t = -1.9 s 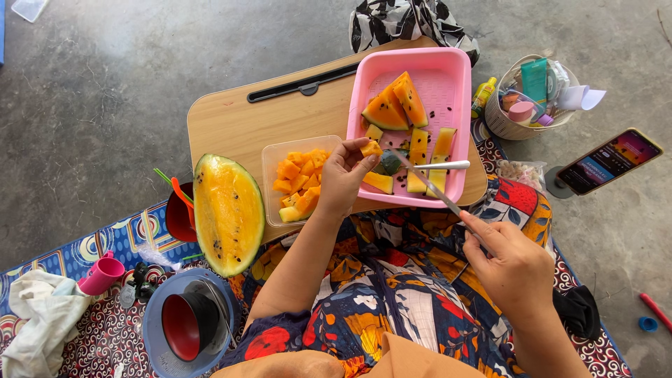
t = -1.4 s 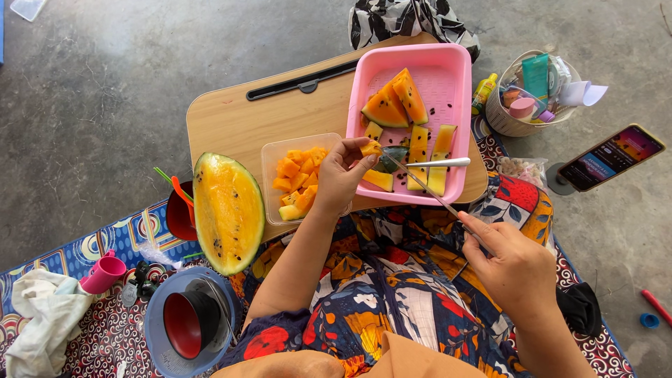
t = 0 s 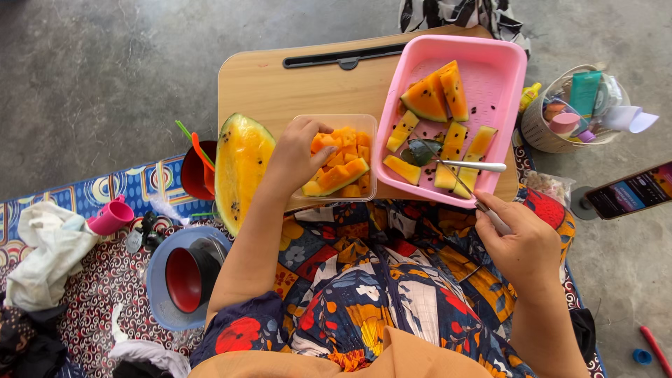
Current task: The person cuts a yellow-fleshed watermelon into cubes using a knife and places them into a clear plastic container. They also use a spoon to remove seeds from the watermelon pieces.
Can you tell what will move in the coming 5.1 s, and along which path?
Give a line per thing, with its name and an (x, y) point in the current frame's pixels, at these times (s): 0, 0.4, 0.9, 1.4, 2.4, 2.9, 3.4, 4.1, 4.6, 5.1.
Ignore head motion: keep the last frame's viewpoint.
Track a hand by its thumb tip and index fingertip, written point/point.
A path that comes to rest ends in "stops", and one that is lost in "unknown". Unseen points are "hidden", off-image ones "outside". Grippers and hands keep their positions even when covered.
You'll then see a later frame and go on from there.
kitchen knife: (469, 192) (424, 177) (416, 182) (435, 157) (364, 153) (367, 145) (379, 133) (371, 147) (375, 147) (356, 142)
long watermelon slice with rind: (337, 177) (342, 173) (349, 175) (370, 140) (345, 160) (346, 158) (345, 162) (343, 149) (345, 149) (355, 153)
left hand: (333, 148)/(327, 132) (344, 182)/(332, 167) (344, 184)/(336, 169) (361, 137)/(359, 131) (352, 170)/(338, 155) (351, 178)/(355, 143) (345, 168)/(335, 152) (345, 162)/(332, 150) (344, 164)/(328, 153) (351, 168)/(333, 157)
right hand: (479, 213)/(481, 191) (448, 213)/(448, 190) (441, 217)/(442, 193) (453, 201)/(453, 176) (390, 185)/(387, 161) (392, 178)/(393, 156) (403, 173)/(403, 147) (396, 182)/(395, 158) (401, 183)/(401, 159) (381, 174)/(377, 154)

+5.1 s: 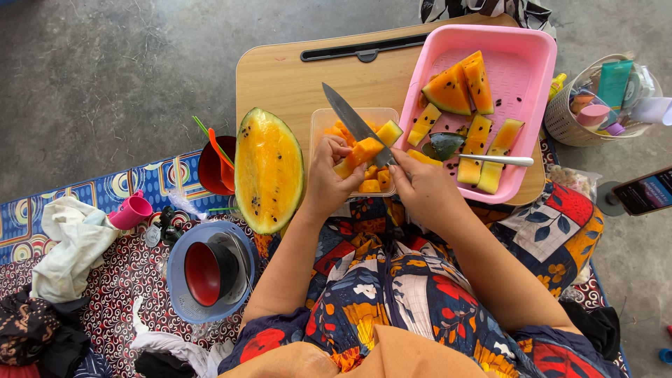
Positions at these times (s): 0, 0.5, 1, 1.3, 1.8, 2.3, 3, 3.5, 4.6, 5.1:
kitchen knife: (368, 136) (370, 132) (385, 130) (379, 145) (370, 135) (365, 125) (353, 153) (353, 158) (480, 102) (531, 104)
long watermelon slice with rind: (368, 149) (365, 157) (360, 147) (358, 139) (356, 139) (362, 138) (362, 136) (363, 150) (448, 131) (542, 78)
left hand: (362, 163)/(344, 152) (366, 156)/(351, 140) (354, 156)/(347, 141) (358, 155)/(343, 142) (357, 157)/(327, 139) (353, 155)/(342, 141) (351, 159)/(334, 154) (347, 165)/(335, 158) (433, 144)/(413, 136) (495, 138)/(500, 110)
right hand: (393, 169)/(390, 149) (390, 165)/(391, 141) (410, 165)/(405, 142) (407, 175)/(401, 153) (395, 168)/(389, 146) (390, 159)/(385, 138) (391, 194)/(378, 170) (385, 185)/(372, 161) (494, 154)/(497, 127) (531, 153)/(538, 129)

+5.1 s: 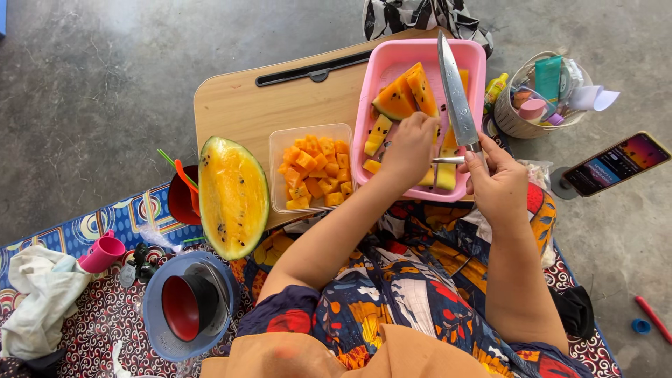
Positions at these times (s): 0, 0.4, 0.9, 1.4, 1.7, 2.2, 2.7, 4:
kitchen knife: (461, 110) (468, 118) (479, 120) (482, 116) (446, 129) (434, 146) (441, 151) (435, 143)
triangular watermelon wedge: (422, 90) (422, 90) (436, 90) (413, 48) (400, 124) (403, 124) (411, 128) (417, 132)
left hand: (438, 143)/(438, 118) (419, 97)/(431, 74) (419, 81)/(428, 78) (412, 63)/(401, 50) (400, 136)/(385, 125) (403, 138)/(385, 125) (410, 141)/(399, 127) (418, 144)/(404, 128)
right hand: (469, 154)/(472, 131) (477, 163)/(481, 139) (487, 168)/(490, 145) (487, 170)/(492, 145) (465, 181)/(471, 153) (453, 186)/(451, 159) (462, 192)/(458, 163) (455, 172)/(452, 152)

